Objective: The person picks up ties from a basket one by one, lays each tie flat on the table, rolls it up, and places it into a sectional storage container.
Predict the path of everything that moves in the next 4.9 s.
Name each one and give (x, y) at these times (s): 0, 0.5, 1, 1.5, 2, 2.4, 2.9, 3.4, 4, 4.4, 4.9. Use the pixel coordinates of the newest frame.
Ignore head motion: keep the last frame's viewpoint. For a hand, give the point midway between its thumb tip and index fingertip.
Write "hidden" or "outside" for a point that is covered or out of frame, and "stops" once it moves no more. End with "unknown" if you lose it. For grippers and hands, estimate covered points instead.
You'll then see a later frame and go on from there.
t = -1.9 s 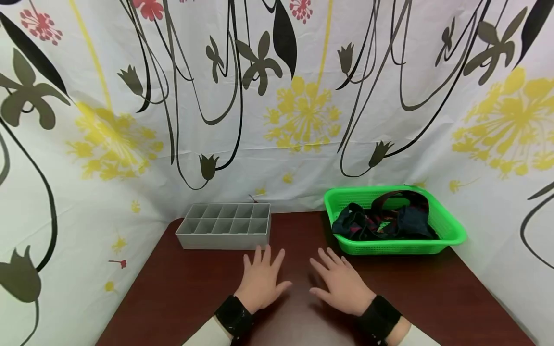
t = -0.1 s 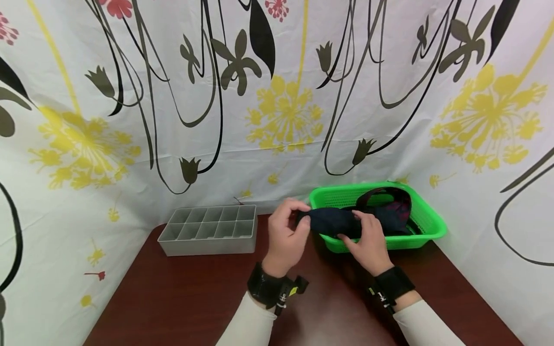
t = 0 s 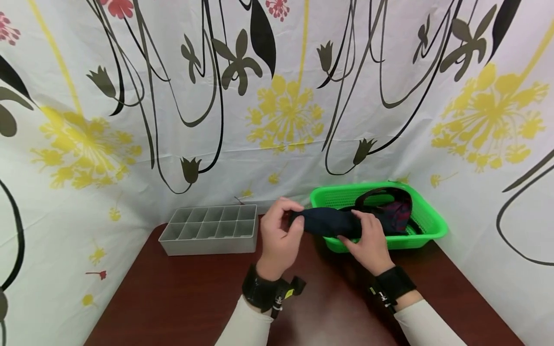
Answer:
dark blue tie: (333, 222) (304, 247) (256, 281) (256, 303) (247, 288) (260, 276) (272, 275) (279, 275) (276, 275) (275, 275) (286, 276)
left hand: (305, 213) (247, 266) unknown
right hand: (350, 226) (339, 232) (330, 241) (310, 295) (332, 293) (364, 280) (381, 275) (396, 272) (392, 259) (384, 268) (396, 264)

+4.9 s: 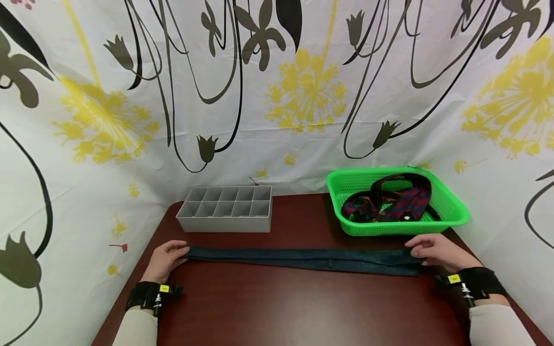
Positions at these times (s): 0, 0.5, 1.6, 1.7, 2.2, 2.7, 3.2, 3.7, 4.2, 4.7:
dark blue tie: (303, 259) (312, 257) (317, 258) (316, 258) (322, 258) (319, 258) (323, 258) (328, 258) (332, 257) (332, 257)
left hand: (190, 247) (198, 249) (200, 250) (199, 250) (204, 256) (206, 255) (209, 244) (222, 254) (228, 259) (229, 260)
right hand: (414, 251) (429, 250) unknown

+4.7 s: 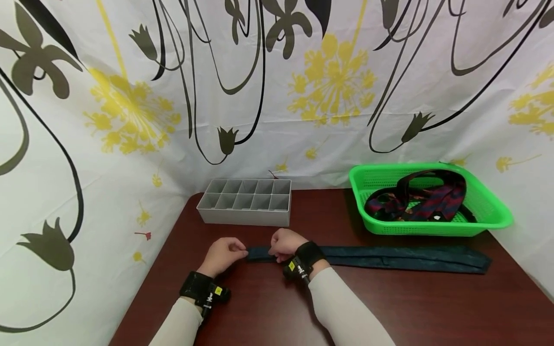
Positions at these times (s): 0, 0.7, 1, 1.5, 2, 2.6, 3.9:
dark blue tie: (355, 257) (356, 258) (353, 257) (353, 258) (356, 259) (349, 261) (343, 262)
left hand: (248, 254) (251, 251) (251, 250) (256, 257) (260, 259) (251, 253) (249, 249)
right hand: (275, 254) (278, 253) (270, 255) (260, 255) (279, 260) (272, 262) (267, 264)

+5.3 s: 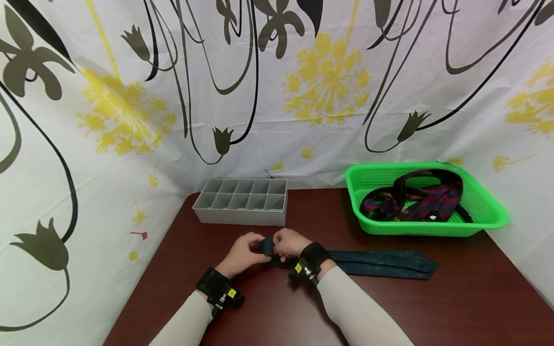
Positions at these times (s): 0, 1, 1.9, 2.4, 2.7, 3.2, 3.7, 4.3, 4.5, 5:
dark blue tie: (345, 262) (294, 258) (305, 254) (307, 258) (303, 256) stops
left hand: (272, 254) (288, 259) (306, 260) (306, 262) (303, 259) (298, 259) (299, 258) (305, 256) stops
right hand: (279, 251) (302, 260) (316, 261) (318, 261) (319, 262) (310, 256) (314, 264) (314, 253) (315, 253) (310, 257)

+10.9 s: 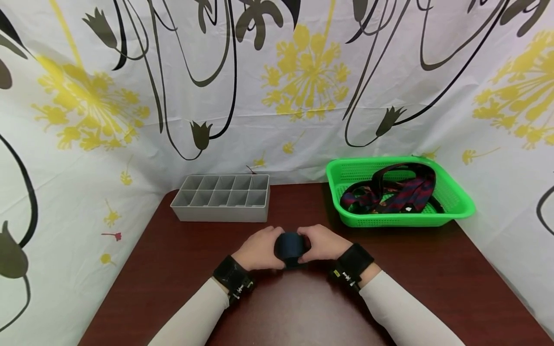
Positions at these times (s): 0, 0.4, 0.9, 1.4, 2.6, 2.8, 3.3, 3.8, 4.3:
dark blue tie: (291, 247) (288, 244) (290, 243) (288, 238) (178, 200) (176, 198) (177, 194) (179, 193) (185, 194)
left hand: (288, 254) (286, 250) (287, 248) (287, 232) (170, 197) (167, 195) (167, 190) (171, 191) (185, 197)
right hand: (300, 253) (297, 250) (299, 252) (297, 246) (301, 227) stops

